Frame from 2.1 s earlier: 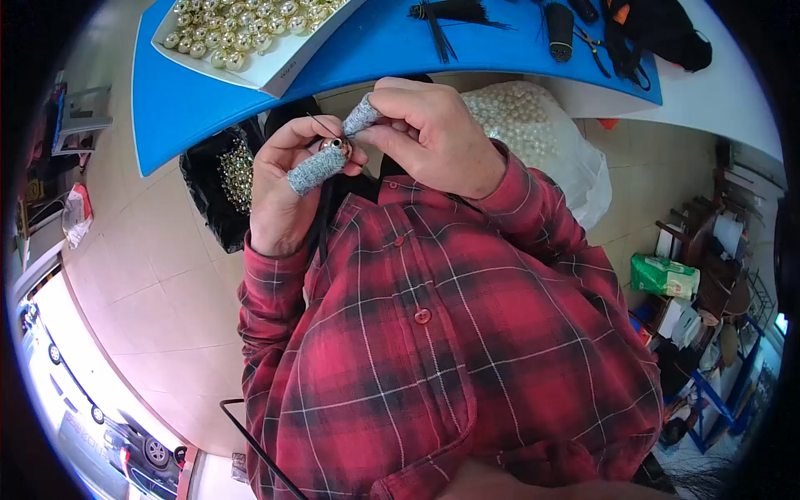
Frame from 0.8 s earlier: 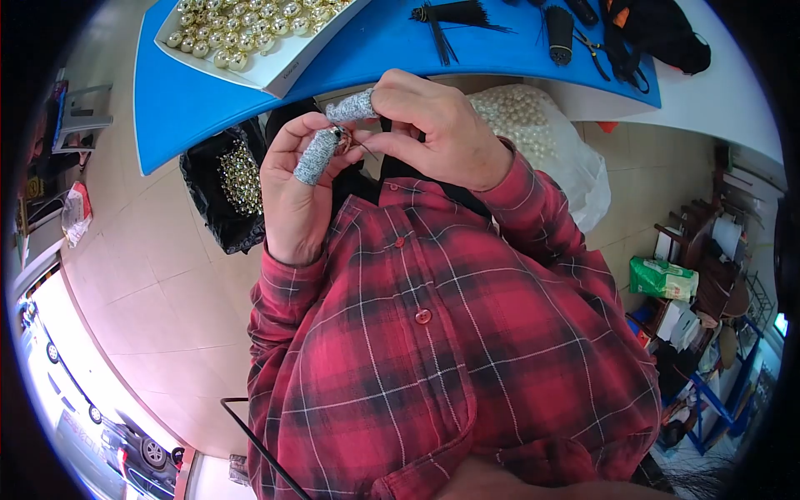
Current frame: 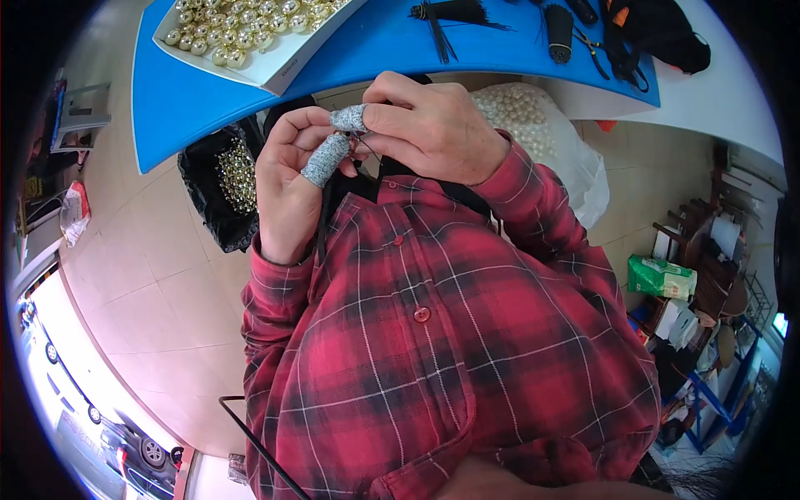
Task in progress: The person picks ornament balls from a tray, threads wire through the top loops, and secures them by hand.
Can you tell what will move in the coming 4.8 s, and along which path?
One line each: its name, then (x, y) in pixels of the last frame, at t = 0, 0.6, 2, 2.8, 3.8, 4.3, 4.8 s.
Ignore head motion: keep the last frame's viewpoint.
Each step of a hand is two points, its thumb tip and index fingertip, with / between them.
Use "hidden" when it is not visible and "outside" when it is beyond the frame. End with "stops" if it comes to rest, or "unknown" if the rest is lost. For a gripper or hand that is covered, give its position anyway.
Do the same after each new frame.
gold ornament ball: (342, 144) (346, 140) (344, 130) (349, 129) (337, 126) stops
thin black wire: (360, 142) (356, 131) (357, 105) (358, 117) (351, 109) stops
left hand: (338, 145)/(330, 115) (343, 144)/(339, 116) (344, 143)/(331, 114) (348, 143)/(334, 114) (335, 136)/(322, 111) (335, 132)/(324, 110) (348, 132)/(335, 104)
right hand: (373, 135)/(375, 123) (368, 129)/(367, 119) (380, 111)/(378, 106) (373, 114)/(385, 109) (379, 133)/(382, 121) (373, 120)/(384, 118) (380, 108)/(385, 110)

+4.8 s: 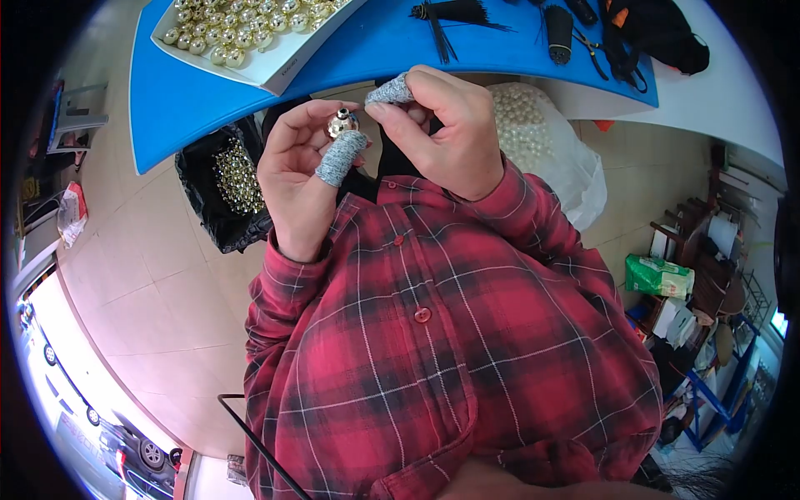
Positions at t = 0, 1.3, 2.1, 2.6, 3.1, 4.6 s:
gold ornament ball: (342, 126) (352, 131) (358, 143) (253, 179) hidden hidden
thin black wire: (358, 109) (364, 114) (372, 116) hidden hidden hidden
left hand: (349, 134)/(336, 105) (347, 142)/(348, 109) (351, 148)/(362, 122) (243, 178)/(241, 166) (183, 150)/(167, 147) (283, 44)/(274, 25)
right hand: (382, 109)/(388, 111) (376, 99)/(389, 99) (380, 96)/(380, 106) (421, 80)/(416, 87) unknown

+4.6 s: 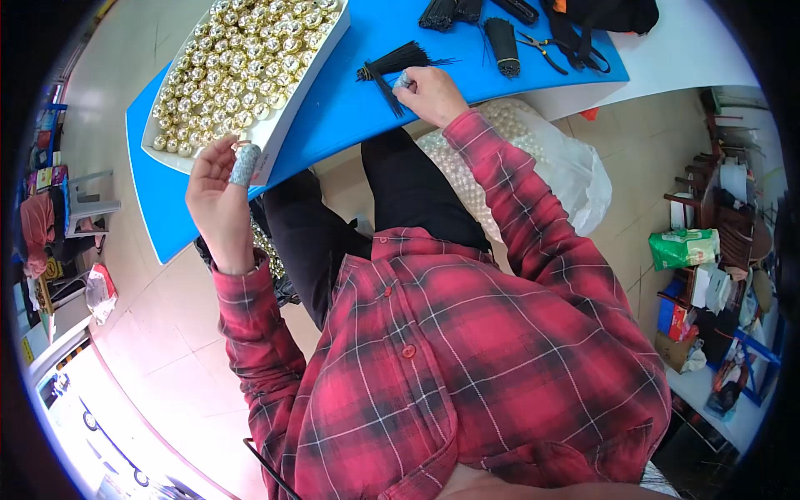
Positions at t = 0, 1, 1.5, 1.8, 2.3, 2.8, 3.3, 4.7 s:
gold ornament ball: (242, 146) (302, 196) (311, 196) (317, 200) stops
thin black wire: hidden hidden (319, 171) (318, 188) (313, 195) (315, 194) (316, 196) (325, 197)
left hand: (247, 153)/(236, 137) (302, 202)/(293, 178) (310, 207)/(303, 178) (316, 213)/(309, 184) stops
right hand: (400, 90)/(410, 95) (400, 94)/(407, 96) (364, 175)/(365, 172) (358, 187)/(356, 183) (351, 191)/(350, 190) (345, 171)/(355, 191) (347, 187)/(345, 192) (333, 198)/(339, 207)

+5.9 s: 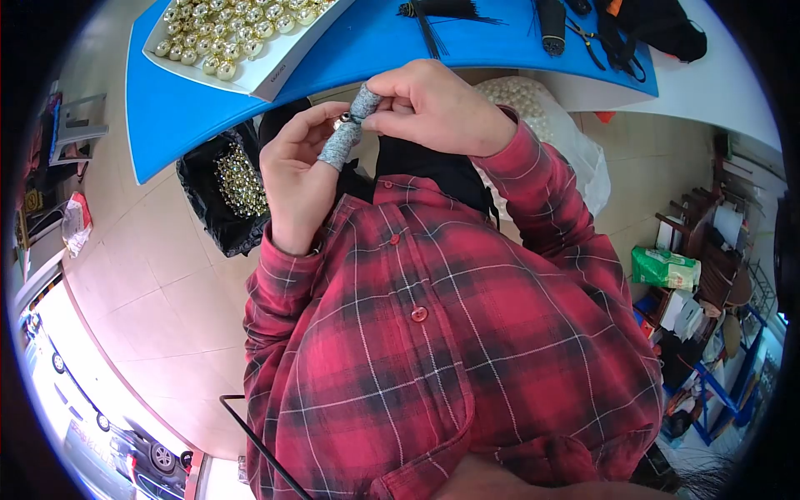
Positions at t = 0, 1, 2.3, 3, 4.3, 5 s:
gold ornament ball: (348, 127) (334, 129) (325, 134) (334, 141) (335, 153) (331, 146)
thin black wire: (354, 119) (351, 110) (332, 124) (340, 127) (322, 133) (322, 132)
left hand: (346, 141)/(343, 107) (337, 135)/(328, 111) (330, 140)/(315, 115) (329, 134)/(330, 107) (324, 151)/(331, 131) (323, 145)/(322, 125)
right hand: (375, 124)/(383, 125) (367, 114)/(375, 103) (356, 124)/(361, 121) (360, 123)/(364, 122) (361, 134)/(363, 132) (357, 135)/(356, 133)

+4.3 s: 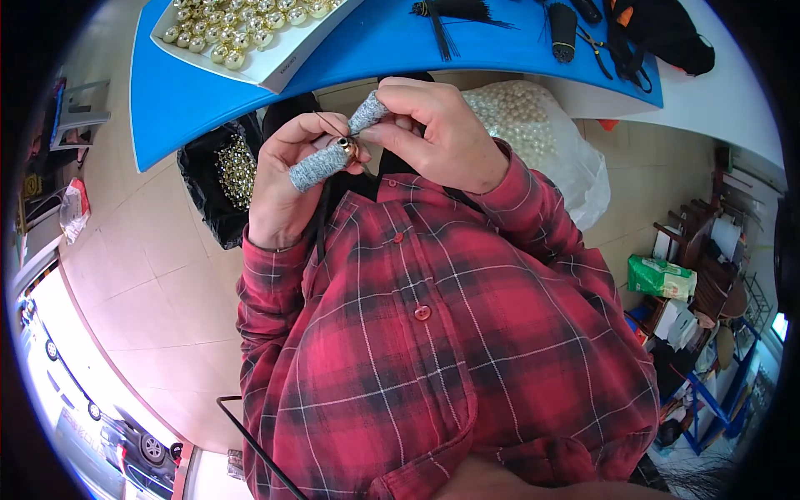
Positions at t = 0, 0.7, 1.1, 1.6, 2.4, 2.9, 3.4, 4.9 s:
gold ornament ball: (346, 149) (342, 142) (342, 135) (345, 133) (342, 140) (348, 143) (351, 135) (342, 126)
thin black wire: (334, 127) (334, 127) (349, 126) (360, 134) (360, 137) (358, 132) (350, 122) (349, 115)
left hand: (335, 146)/(343, 126) (335, 140)/(334, 120) (329, 136)/(328, 117) (333, 134)/(330, 112) (339, 148)/(331, 115) (346, 154)/(339, 118) (348, 147)/(338, 112) (346, 141)/(330, 112)
right hand: (374, 131)/(376, 129) (370, 131)/(369, 129) (370, 136)/(369, 131) (374, 130)/(382, 119) (369, 132)/(372, 119) (368, 136)/(369, 122) (361, 122)/(372, 114) (371, 113)/(376, 108)

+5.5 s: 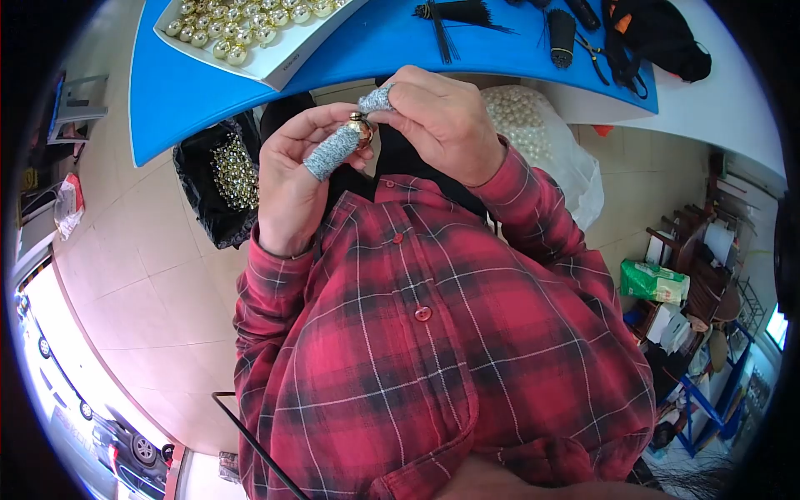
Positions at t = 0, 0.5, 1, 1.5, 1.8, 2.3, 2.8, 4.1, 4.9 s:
gold ornament ball: (359, 130) (356, 127) (348, 124) (345, 123) (348, 123) (351, 124) (355, 132) (294, 143) hidden
left hand: (350, 141)/(356, 109) (357, 145)/(352, 106) (348, 140)/(342, 103) (346, 137)/(335, 101) (347, 138)/(337, 101) (358, 140)/(346, 104) (355, 151)/(352, 112) (290, 152)/(293, 136) (207, 71)/(203, 53)
right hand: (385, 112)/(395, 113) (378, 111)/(381, 116) (377, 106)/(373, 114) (376, 124)/(373, 109) (374, 117)/(378, 111) (375, 108)/(389, 109) (376, 101)/(384, 101) (711, 426)/(692, 412) (705, 442)/(696, 435)

